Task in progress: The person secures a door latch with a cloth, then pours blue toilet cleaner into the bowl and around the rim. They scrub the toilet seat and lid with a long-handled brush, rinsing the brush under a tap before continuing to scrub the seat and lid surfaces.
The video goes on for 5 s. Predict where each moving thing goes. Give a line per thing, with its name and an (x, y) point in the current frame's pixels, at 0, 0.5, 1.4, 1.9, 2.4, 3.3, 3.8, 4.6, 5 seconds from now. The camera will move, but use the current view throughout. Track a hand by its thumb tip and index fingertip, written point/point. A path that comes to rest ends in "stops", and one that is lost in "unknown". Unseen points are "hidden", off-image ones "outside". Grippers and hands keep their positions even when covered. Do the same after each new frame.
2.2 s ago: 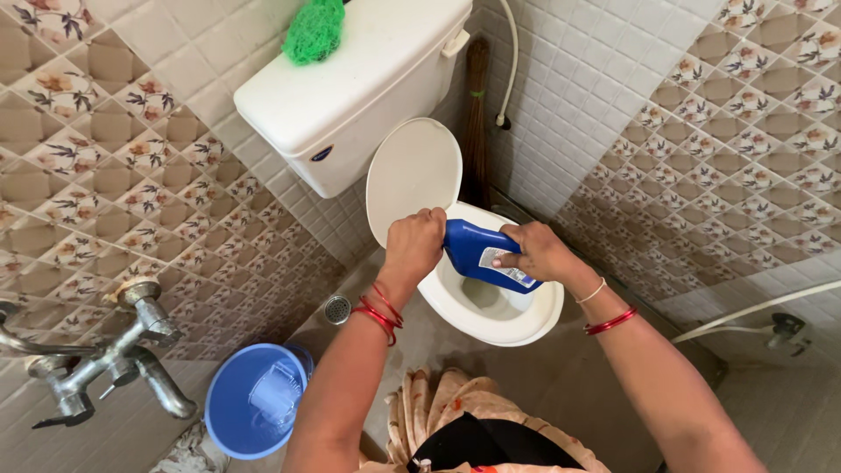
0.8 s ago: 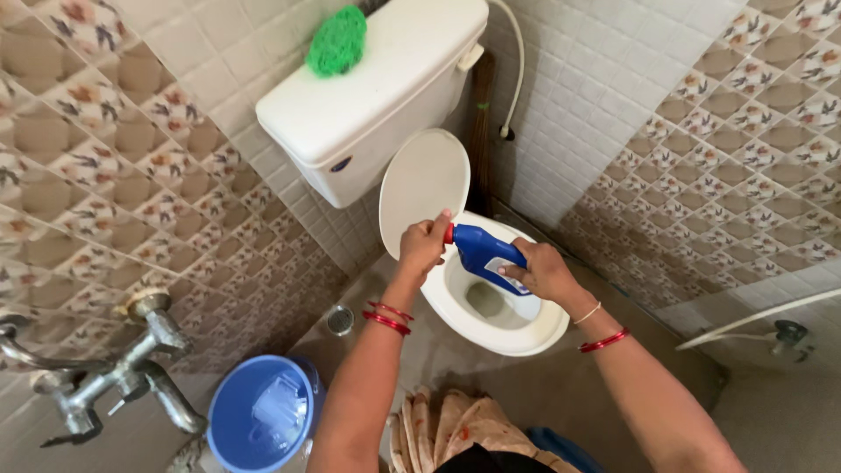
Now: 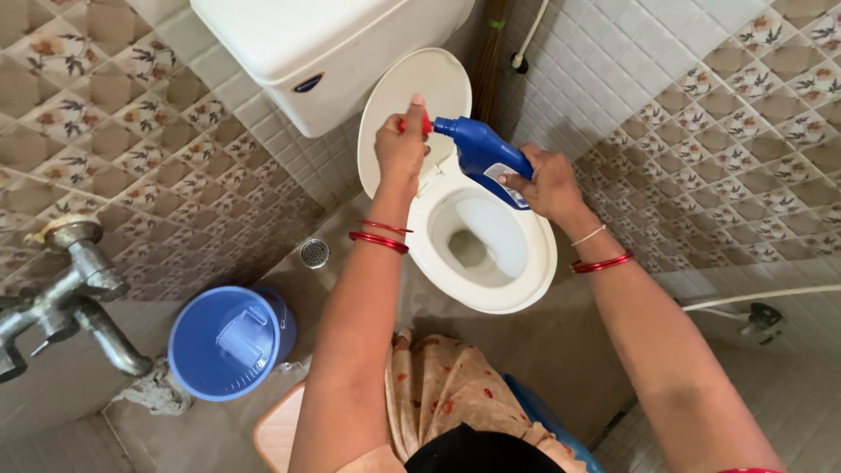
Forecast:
blue toilet cleaner bottle: (489, 162) (493, 160) (462, 130) (442, 131) (427, 157) (469, 116) (472, 121) (454, 143) (451, 162)
red bottle cap: (420, 126) (425, 171) (443, 197) (429, 209) (416, 219) (448, 205) (447, 199) (417, 212) (421, 226)
left hand: (418, 101)/(423, 128) (421, 148)/(421, 157) (437, 184)/(438, 163) (422, 192)/(425, 175) (412, 203)/(415, 188) (442, 192)/(443, 167) (443, 186)/(441, 162) (416, 189)/(417, 174) (419, 206)/(421, 192)
right hand: (501, 180)/(523, 167) (491, 168)/(515, 155) (459, 134)/(472, 129) (437, 133)/(447, 128) (425, 160)/(434, 153) (467, 118)/(480, 111) (471, 119)/(480, 113) (454, 137)/(459, 135) (451, 163)/(466, 146)

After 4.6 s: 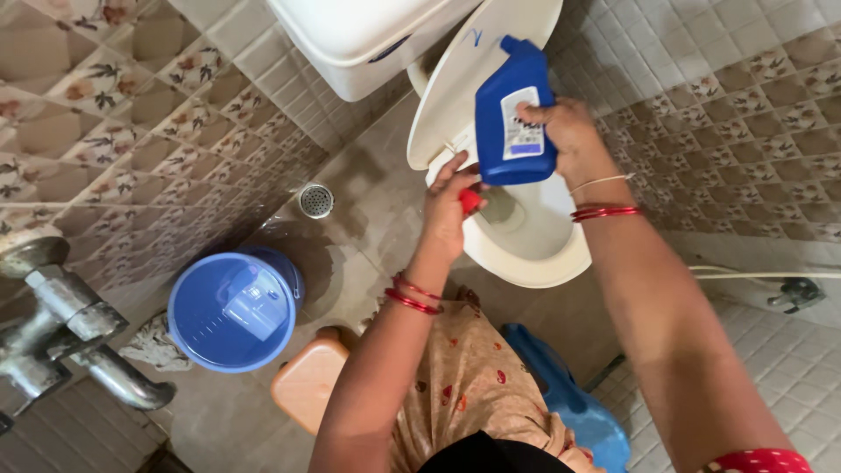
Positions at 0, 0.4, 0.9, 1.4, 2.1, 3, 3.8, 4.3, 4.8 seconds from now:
blue toilet cleaner bottle: (516, 116) (512, 140) (514, 68) (551, 47) (559, 64) (543, 100) (530, 149) (591, 128) (647, 137)
red bottle cap: (469, 201) (469, 215) (488, 205) (483, 205) (467, 210) (469, 215) (491, 235) (523, 243) (558, 249)
left hand: (472, 175)/(469, 154) (470, 192)/(469, 173) (484, 191)/(476, 158) (478, 191)/(470, 162) (461, 196)/(455, 171) (466, 201)/(458, 177) (490, 222)/(484, 202) (521, 232)/(517, 208) (557, 236)/(553, 211)
right hand: (520, 109)/(521, 105) (512, 142)/(531, 121) (511, 82)/(520, 80) (562, 43)/(560, 50) (573, 74)/(563, 67) (554, 107)/(552, 100) (544, 159)/(539, 145) (605, 138)/(604, 123) (658, 154)/(664, 130)

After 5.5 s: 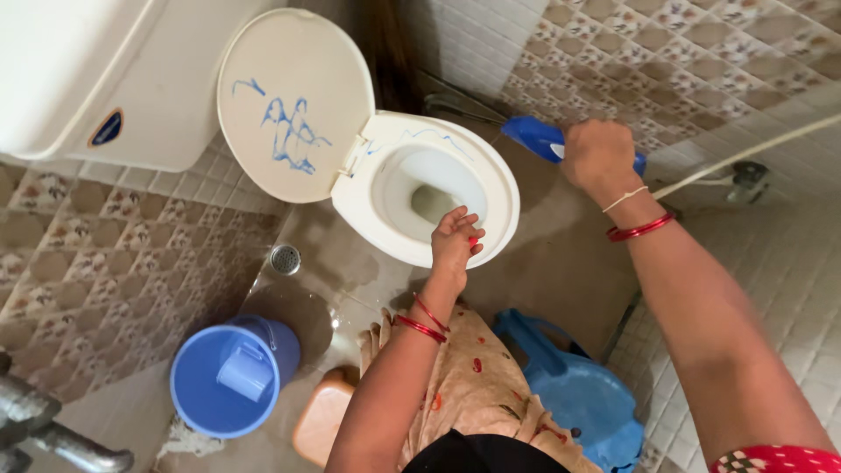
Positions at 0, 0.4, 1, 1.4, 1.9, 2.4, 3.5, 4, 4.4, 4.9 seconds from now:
blue toilet cleaner bottle: (562, 145) (587, 198) (556, 274) (498, 280) (426, 262) (388, 206) (429, 174) (513, 223) (528, 232) (433, 317)
red bottle cap: (473, 242) (463, 277) (419, 314) (391, 325) (361, 329) (338, 299) (354, 253) (377, 260) (379, 269) (360, 276)
left hand: (469, 229)/(466, 211) (463, 261)/(462, 244) (417, 299)/(417, 283) (386, 309)/(388, 296) (353, 311)/(352, 300) (327, 280)/(326, 268) (347, 236)/(345, 229) (367, 244)/(368, 249) (369, 249)/(372, 256) (352, 256)/(360, 264)
right hand: (574, 152)/(574, 143) (599, 207)/(597, 195) (566, 284)/(563, 269) (509, 284)/(507, 273) (440, 268)/(434, 255) (400, 207)/(395, 200) (438, 185)/(437, 161) (514, 228)/(527, 197) (524, 246)/(537, 232) (441, 328)/(447, 308)

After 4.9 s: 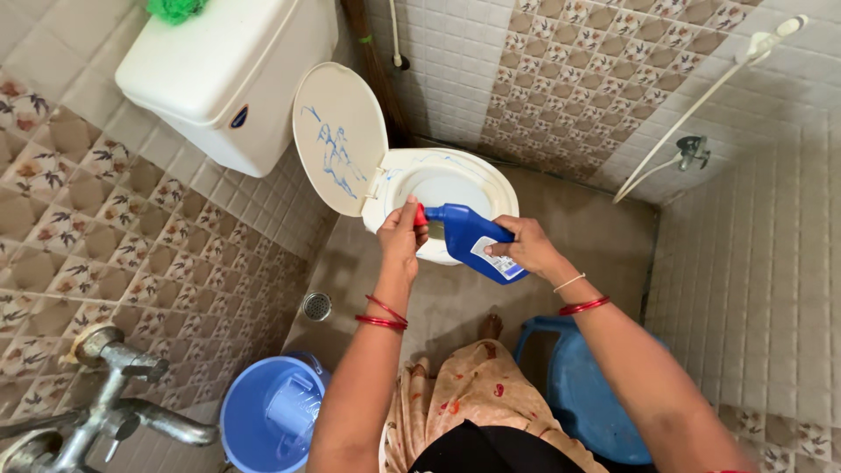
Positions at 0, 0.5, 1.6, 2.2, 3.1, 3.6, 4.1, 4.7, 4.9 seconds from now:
blue toilet cleaner bottle: (480, 244) (452, 237) (411, 133) (381, 108) (350, 83) outside outside stops
red bottle cap: (419, 215) (392, 204) (352, 112) (315, 71) (290, 25) outside outside outside outside
left hand: (413, 197)/(418, 209) (404, 200)/(383, 181) (364, 94)/(351, 95) (329, 62)/(332, 65) (307, 21)/(310, 20) outside outside outside outside
right hand: (487, 251)/(489, 236) (453, 245)/(454, 230) (420, 144)/(415, 134) (385, 118)/(380, 104) (357, 92)/(353, 79) outside outside outside outside

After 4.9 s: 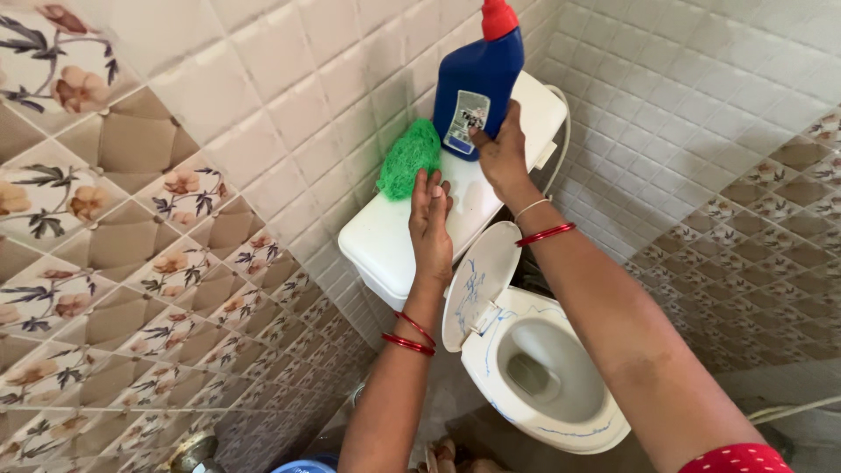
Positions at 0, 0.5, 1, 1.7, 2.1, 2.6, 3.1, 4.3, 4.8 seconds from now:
blue toilet cleaner bottle: (476, 89) (453, 83) (433, 96) (450, 135) (455, 134) (466, 135) (436, 139) (426, 129) (426, 129)
red bottle cap: (497, 17) (464, 16) (429, 15) (436, 52) (453, 53) (514, 74) (484, 94) (476, 88) (476, 88)
green mesh scrubber: (409, 160) (409, 160) (409, 160) (409, 160) (409, 160) (470, 201) (461, 179) stops
left hand: (436, 191)/(423, 170) (436, 199)/(413, 181) (420, 200)/(383, 175) (463, 209)/(414, 169) (480, 212)/(423, 169) (441, 194)/(376, 173) (464, 197)/(417, 156) (481, 198)/(432, 165) (568, 243)/(552, 215)
right hand: (470, 129)/(489, 102) (470, 100)/(484, 62) (453, 104)/(465, 85) (452, 124)/(517, 70) (427, 138)/(502, 76) (488, 118)/(520, 105) (470, 128)/(494, 123) (530, 147)/(521, 154) (630, 196)/(610, 208)

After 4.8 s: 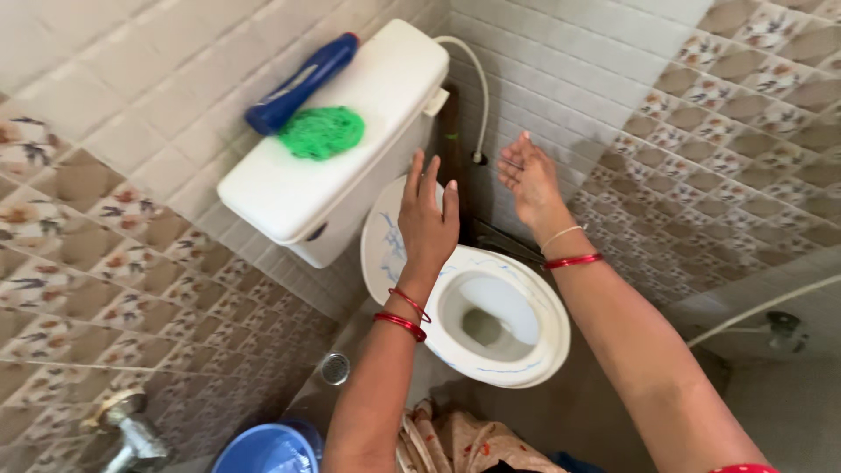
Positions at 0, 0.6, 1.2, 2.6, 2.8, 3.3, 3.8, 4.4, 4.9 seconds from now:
long-handled toilet brush: (506, 244) (506, 244) (506, 244) (506, 244) (506, 244) (506, 244) (506, 244) (525, 248) (520, 250)
left hand: (451, 186)/(434, 160) (470, 217)/(469, 213) (457, 193)/(457, 192) (523, 237)/(524, 241) (531, 236)/(526, 241) (538, 253)/(529, 262) (537, 255)/(529, 266) (545, 258)/(539, 268) (545, 252)/(546, 261)
right hand: (526, 135)/(512, 150) (570, 179)/(562, 186) (526, 174)/(522, 172) (534, 220)/(531, 224) (538, 229)/(533, 233) (536, 256)/(535, 256) (541, 259)/(537, 262) (541, 263)/(541, 261) (536, 269)/(536, 268)

